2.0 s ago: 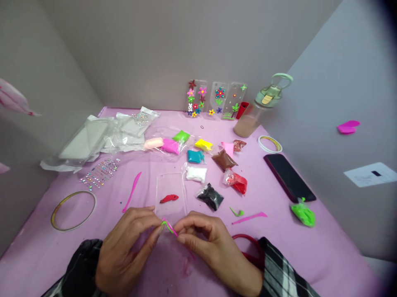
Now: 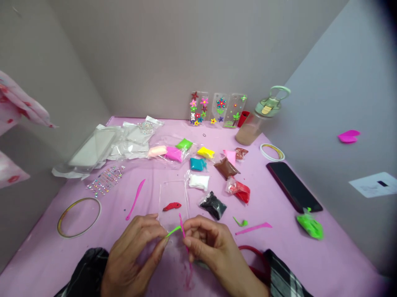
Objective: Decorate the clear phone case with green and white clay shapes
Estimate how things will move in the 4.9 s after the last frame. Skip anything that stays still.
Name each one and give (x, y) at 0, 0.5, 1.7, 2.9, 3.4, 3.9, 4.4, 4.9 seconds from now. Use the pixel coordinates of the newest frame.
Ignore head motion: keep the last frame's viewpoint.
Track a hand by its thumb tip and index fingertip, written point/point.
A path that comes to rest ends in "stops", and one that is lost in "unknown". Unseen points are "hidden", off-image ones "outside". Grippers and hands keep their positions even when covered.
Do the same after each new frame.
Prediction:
green clay strip: (174, 231) (170, 236) (167, 243) (168, 243) (161, 233) (166, 237) (169, 234) (169, 237)
pink sculpting stick: (187, 246) (183, 252) (183, 253) (185, 250) (172, 264) stops
left hand: (163, 235)/(170, 240) (163, 242)/(169, 234) (169, 240)/(179, 246) (172, 243)/(176, 246) (162, 235)/(164, 234) (170, 239)/(175, 237) (167, 237)/(170, 228) (162, 238)/(168, 237)
right hand: (180, 237)/(180, 234) (175, 251)/(177, 248) (174, 251)/(177, 249) (180, 243)/(180, 242) (176, 251)/(172, 238) (175, 240)/(174, 240) (180, 233)/(176, 237) (177, 235)/(174, 241)

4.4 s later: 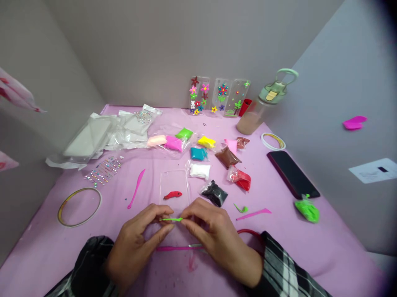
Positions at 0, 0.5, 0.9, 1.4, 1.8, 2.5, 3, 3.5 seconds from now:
red-handled scissors: (246, 237) (246, 237) (246, 237) (246, 237) (246, 237) (246, 237) (246, 237) (230, 252)
left hand: (170, 224)/(173, 215) (164, 224)/(171, 224) (162, 225)/(165, 226) (161, 223)/(162, 226) (159, 221)/(163, 226) (160, 221)/(162, 224) (153, 216)/(161, 212) (167, 250)/(173, 254)
right hand: (182, 220)/(179, 224) (179, 221)/(176, 227) (178, 222)/(176, 229) (178, 222)/(179, 230) (180, 225)/(181, 233) (182, 223)/(179, 226) (217, 227)/(218, 242) (240, 258)/(230, 262)

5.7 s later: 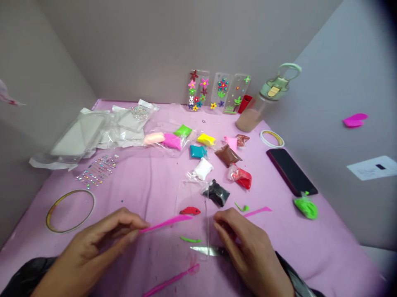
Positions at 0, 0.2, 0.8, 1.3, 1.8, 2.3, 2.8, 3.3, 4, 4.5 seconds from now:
green clay strip: (191, 240) (195, 242) (164, 219) (164, 219) (164, 219) (164, 219) (164, 219) (164, 219) hidden hidden
pink plastic clay knife: (164, 224) (183, 240) (163, 221) (165, 219) (153, 209) (170, 217) (166, 212) (165, 213) (166, 218) (164, 220)
clear phone case with red clay: (192, 217) (191, 216) (168, 201) stops
left hand: (137, 232)/(140, 230) (163, 238)/(167, 243) (143, 219)/(144, 226) (146, 212)/(145, 222) (127, 206)/(133, 207) (148, 213)/(155, 211) (142, 217)/(147, 211) (141, 215)/(144, 216) (142, 220)/(146, 226) (149, 217)/(148, 224)
right hand: (218, 225)/(212, 227) (211, 233)/(209, 238) (186, 223)/(181, 217) (182, 228)/(179, 231) (181, 225)/(176, 226) (176, 220)/(181, 231) (174, 224)/(176, 230) (177, 224)/(177, 232) (184, 226)/(184, 223) (186, 225)/(183, 233)

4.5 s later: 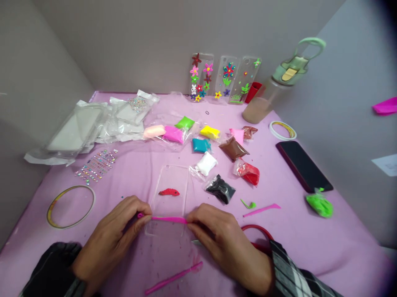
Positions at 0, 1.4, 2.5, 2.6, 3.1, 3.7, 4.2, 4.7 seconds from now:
left hand: (150, 215)/(149, 222) (150, 211)/(147, 220) (151, 215)/(148, 218) (149, 218)/(149, 213) (146, 216)/(148, 218) (143, 216)/(150, 217) (144, 233)/(163, 219) (151, 233)/(168, 223)
right hand: (188, 223)/(185, 231) (183, 229)/(179, 234) (187, 226)/(185, 238) (187, 226)/(185, 237) (183, 220)/(176, 225) (191, 219)/(183, 227) (187, 225)/(185, 233) (185, 225)/(183, 233)

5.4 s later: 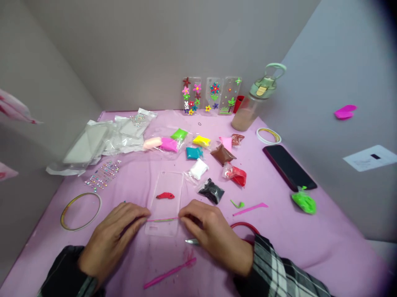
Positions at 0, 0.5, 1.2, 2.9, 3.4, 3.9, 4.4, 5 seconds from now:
green clay strip: (163, 220) (164, 222) (141, 182) stops
pink plastic clay knife: (163, 219) (163, 221) (139, 184) stops
thin tape roll with yellow core: (81, 211) (81, 211) (81, 211) (81, 211) (50, 236) outside (157, 265) (167, 230)
left hand: (146, 220)/(150, 218) (152, 224)/(152, 225) (133, 189)/(132, 186) (74, 243)/(76, 231) (61, 253)/(62, 246) unknown
right hand: (182, 219)/(177, 224) (182, 218)/(184, 221) (180, 236)/(188, 243) unknown

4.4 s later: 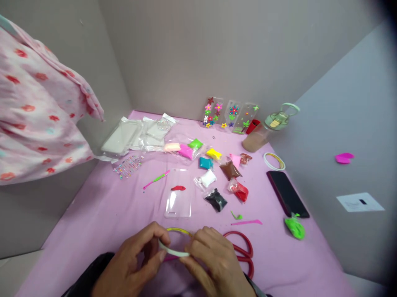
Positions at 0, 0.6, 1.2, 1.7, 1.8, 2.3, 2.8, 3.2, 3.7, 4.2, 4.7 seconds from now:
red-handled scissors: (236, 249) (236, 249) (236, 249) (220, 243) (220, 245) (192, 240) (187, 230) (186, 226) (210, 242) (207, 241) hidden
thin tape roll with yellow core: (176, 243) (182, 222) (184, 219) (179, 204) (179, 204) (179, 200) (176, 198) (183, 206) (153, 199) (132, 215) (132, 215)
short white tape strip: hidden hidden hidden hidden hidden hidden hidden (162, 204) (131, 210) (148, 235) (176, 217)
left hand: (165, 248)/(165, 251) (176, 228)/(173, 229) (173, 221)/(174, 223) (162, 206)/(163, 216) (161, 207)/(163, 215) (162, 205)/(165, 214) (163, 205)/(161, 215) (159, 204)/(161, 211) (127, 209)/(131, 214) (141, 237)/(147, 231) (163, 222)/(165, 218)
right hand: (182, 256)/(189, 266) (188, 228)/(188, 239) (187, 223)/(191, 235) (234, 254)/(219, 242) (232, 257)/(217, 242) (196, 286)/(180, 242) (187, 253)/(171, 236) (195, 246)/(172, 230) (213, 262)/(200, 233) (204, 235)/(197, 233) (177, 208)/(181, 224)

